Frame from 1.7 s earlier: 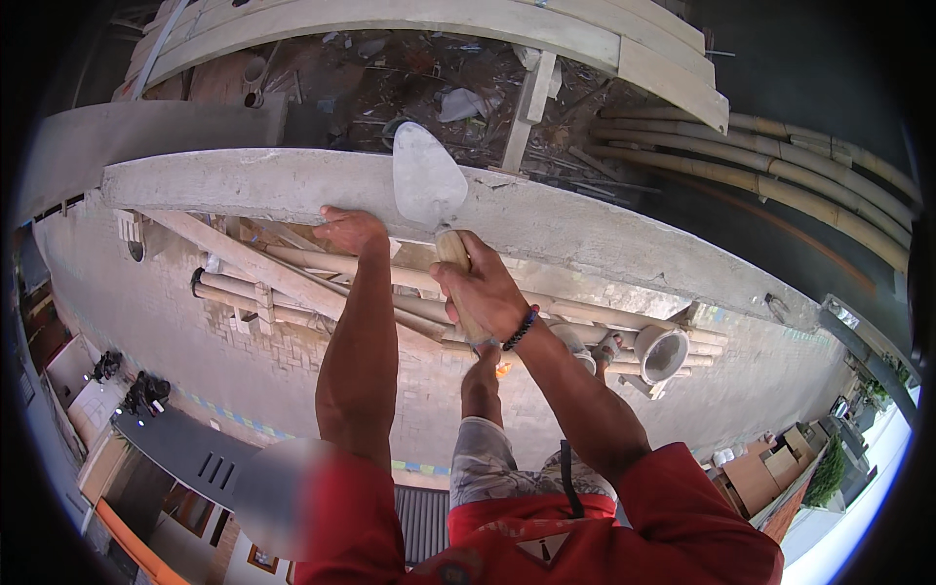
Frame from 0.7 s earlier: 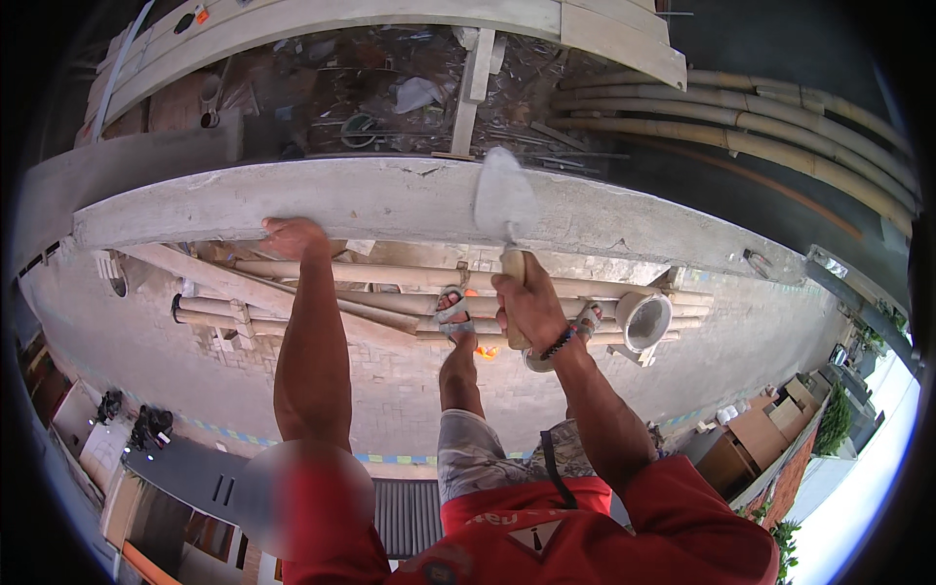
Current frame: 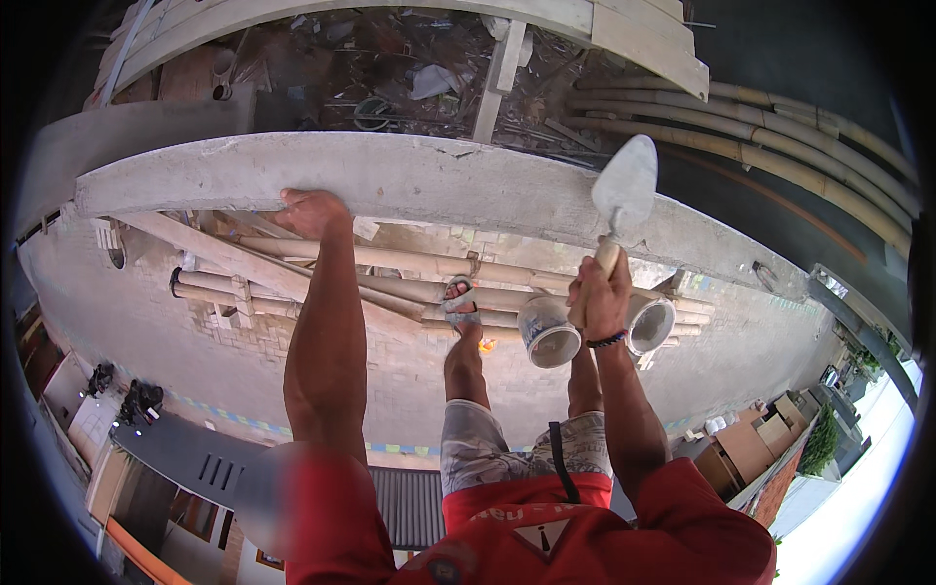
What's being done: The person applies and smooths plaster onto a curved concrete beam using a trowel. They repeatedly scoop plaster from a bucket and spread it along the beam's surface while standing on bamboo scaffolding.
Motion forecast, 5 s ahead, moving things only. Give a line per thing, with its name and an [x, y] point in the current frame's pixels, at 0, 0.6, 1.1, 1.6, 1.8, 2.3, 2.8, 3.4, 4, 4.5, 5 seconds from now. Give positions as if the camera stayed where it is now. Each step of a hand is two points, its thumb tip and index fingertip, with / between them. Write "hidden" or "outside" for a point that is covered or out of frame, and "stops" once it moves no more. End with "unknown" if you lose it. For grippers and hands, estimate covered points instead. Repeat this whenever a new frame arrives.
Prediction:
pointed steel trowel with wooden handle: [616, 222] [578, 189] [661, 181] [661, 180] [660, 182] [658, 179] [633, 129] [333, 183] [221, 110] [210, 93] [192, 59]
left hand: [280, 193]/[291, 207] [288, 187]/[297, 202] [308, 185]/[302, 200] [301, 185]/[299, 197] [299, 188]/[305, 202] [303, 183]/[302, 196] [429, 118]/[397, 101] [436, 116]/[411, 103] [446, 113]/[414, 104] stops
right hand: [588, 266]/[591, 250] [559, 233]/[562, 219] [641, 187]/[641, 186] [631, 186]/[635, 184] [629, 189]/[632, 187] [630, 187]/[633, 184] [630, 155]/[631, 153] [337, 149]/[326, 127] [233, 99]/[232, 71] [224, 81]/[224, 56] [218, 53]/[214, 33]

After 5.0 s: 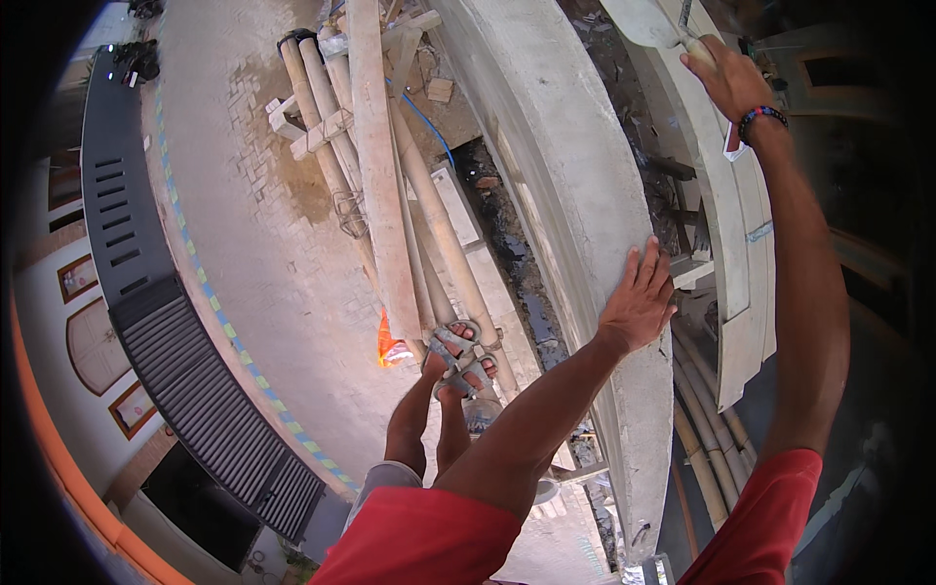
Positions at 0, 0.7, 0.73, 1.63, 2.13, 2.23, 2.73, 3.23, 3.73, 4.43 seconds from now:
pointed steel trowel with wooden handle: [667, 32] [658, 332] [654, 328] [599, 177] [599, 163] [669, 224] [612, 196] [650, 210] [664, 217] [593, 122]
left hand: [672, 305]/[661, 274] [579, 218]/[556, 187] [559, 194]/[525, 165] [521, 116]/[505, 125] [519, 119]/[501, 131] [515, 116]/[498, 130] [519, 113]/[500, 127] [519, 112]/[492, 123] [511, 112]/[490, 123] [516, 112]/[501, 128]
right hand: [684, 73]/[697, 57] [649, 365]/[649, 349] [642, 361]/[643, 346] [574, 190]/[569, 187] [579, 188]/[576, 192] [629, 229]/[623, 230] [581, 207]/[578, 214] [620, 212]/[614, 215] [631, 207]/[621, 215] [566, 139]/[566, 151]

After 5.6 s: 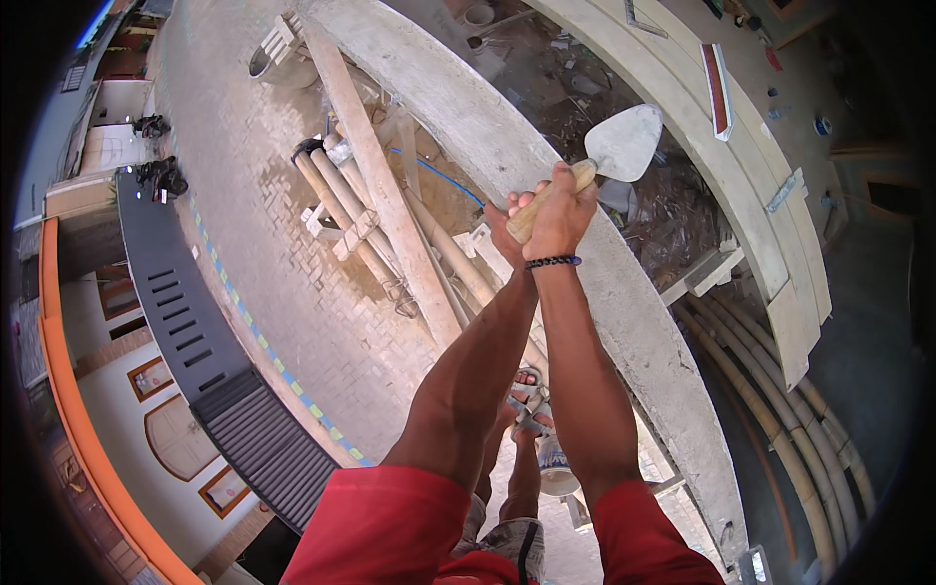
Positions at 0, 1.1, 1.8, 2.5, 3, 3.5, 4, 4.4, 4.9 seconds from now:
pointed steel trowel with wooden handle: [601, 164] [590, 146] [691, 289] [558, 208] [554, 125] [518, 73] [443, 16] [551, 118] [438, 53]
left hand: [505, 201]/[504, 205] [504, 195]/[494, 203] [623, 214]/[606, 185] [640, 238]/[625, 214] [640, 240]/[624, 221] [642, 239]/[626, 221] [651, 241]/[633, 221] [650, 241]/[634, 219] [639, 234]/[629, 216]
right hand: [541, 164]/[541, 172] [561, 165]/[559, 171] [649, 303]/[660, 296] [603, 200]/[593, 179] [599, 111]/[587, 90] [561, 55]/[554, 40] [486, 8]/outside [542, 156]/[547, 139] [405, 84]/[421, 80]

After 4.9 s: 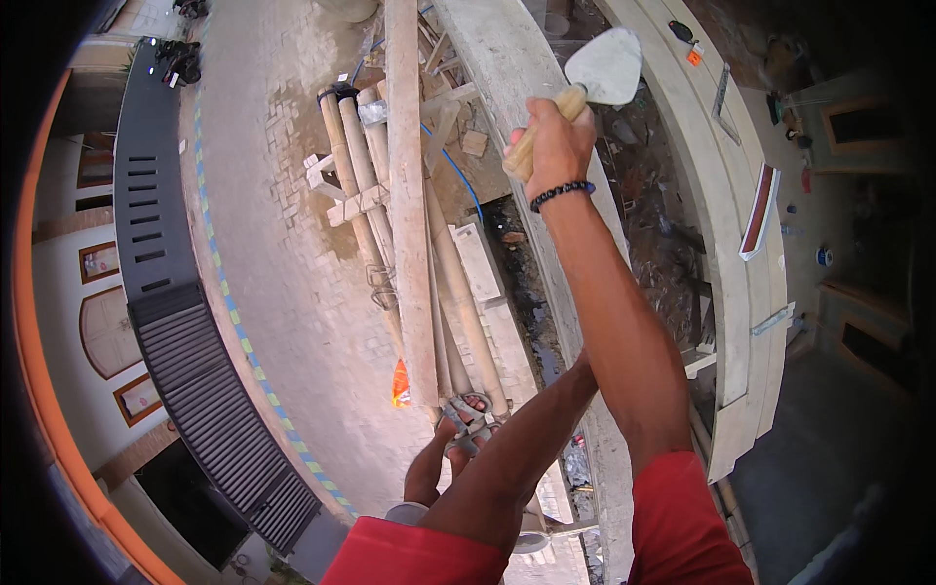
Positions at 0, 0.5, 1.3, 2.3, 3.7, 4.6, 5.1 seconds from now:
pointed steel trowel with wooden handle: [582, 88] [599, 38] [640, 103] [674, 407] [671, 408] [604, 301] [693, 156]
left hand: [660, 341]/[658, 319] [664, 347]/[665, 315] [667, 344]/[680, 304] [651, 335]/[644, 313] [647, 358]/[652, 339] [569, 99]/[562, 56] [575, 98]/[569, 54]
right hand: [532, 99]/[546, 103] [581, 60]/[592, 69] [616, 119]/[615, 119] [635, 416]/[647, 407] [632, 420]/[645, 413] [628, 339]/[648, 317] [717, 182]/[732, 176]

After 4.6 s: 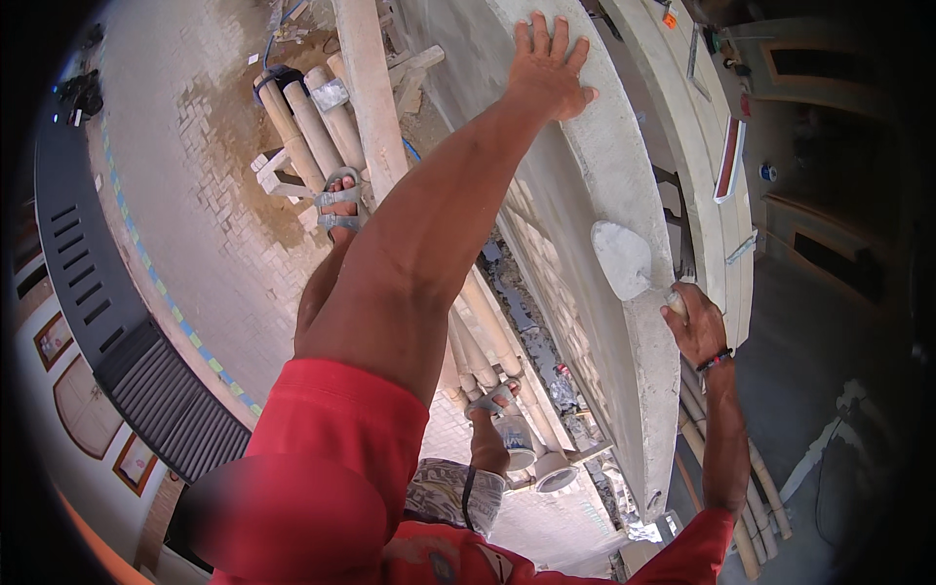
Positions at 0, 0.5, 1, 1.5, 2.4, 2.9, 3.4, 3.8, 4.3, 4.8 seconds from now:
pointed steel trowel with wooden handle: [638, 278] [708, 147] [633, 207] [629, 225] [680, 157] [602, 171] [642, 72] [616, 86] [592, 152] [653, 190]
left hand: [591, 86]/[580, 37] [600, 86]/[589, 36] [600, 84]/[589, 36] [608, 61]/[591, 30] [547, 10]/outside [541, 4]/outside [565, 10]/[551, 0] outside/[537, 2] outside/[532, 1] [537, 23]/outside
right hand: [665, 309]/[677, 287] [731, 175]/[742, 170] [677, 207]/[680, 191] [679, 234]/[678, 214] [698, 187]/[707, 177] [653, 159]/[658, 146] [682, 97]/[691, 89] [656, 109]/[666, 101] [645, 154]/[650, 135] [641, 225]/[645, 210]

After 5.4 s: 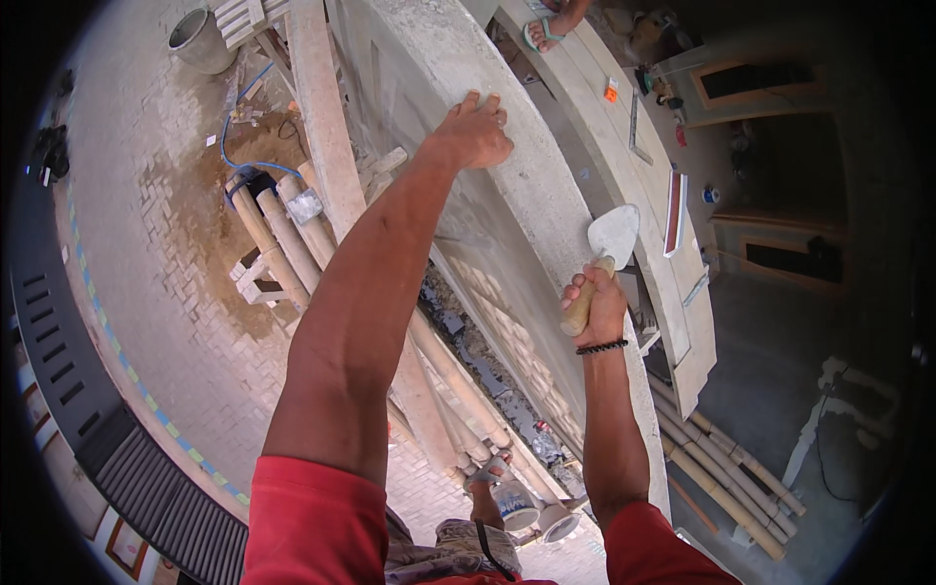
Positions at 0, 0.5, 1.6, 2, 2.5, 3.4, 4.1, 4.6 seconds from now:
pointed steel trowel with wooden handle: [607, 260] [585, 254] [558, 181] [535, 162] [516, 120] [488, 65] [458, 41] [482, 20]
left hand: [497, 136]/[497, 111] [490, 132]/[490, 110] [477, 143]/[437, 134] [484, 145]/[441, 136] [499, 144]/[451, 129] [499, 152]/[456, 137] stops
right hand: [573, 258]/[577, 252] [571, 249]/[570, 248] [542, 187]/[544, 188] [512, 150]/[513, 155] [490, 116]/[493, 120] [520, 70]/[524, 58] [482, 43]/[493, 30] [504, 26]/[517, 22]

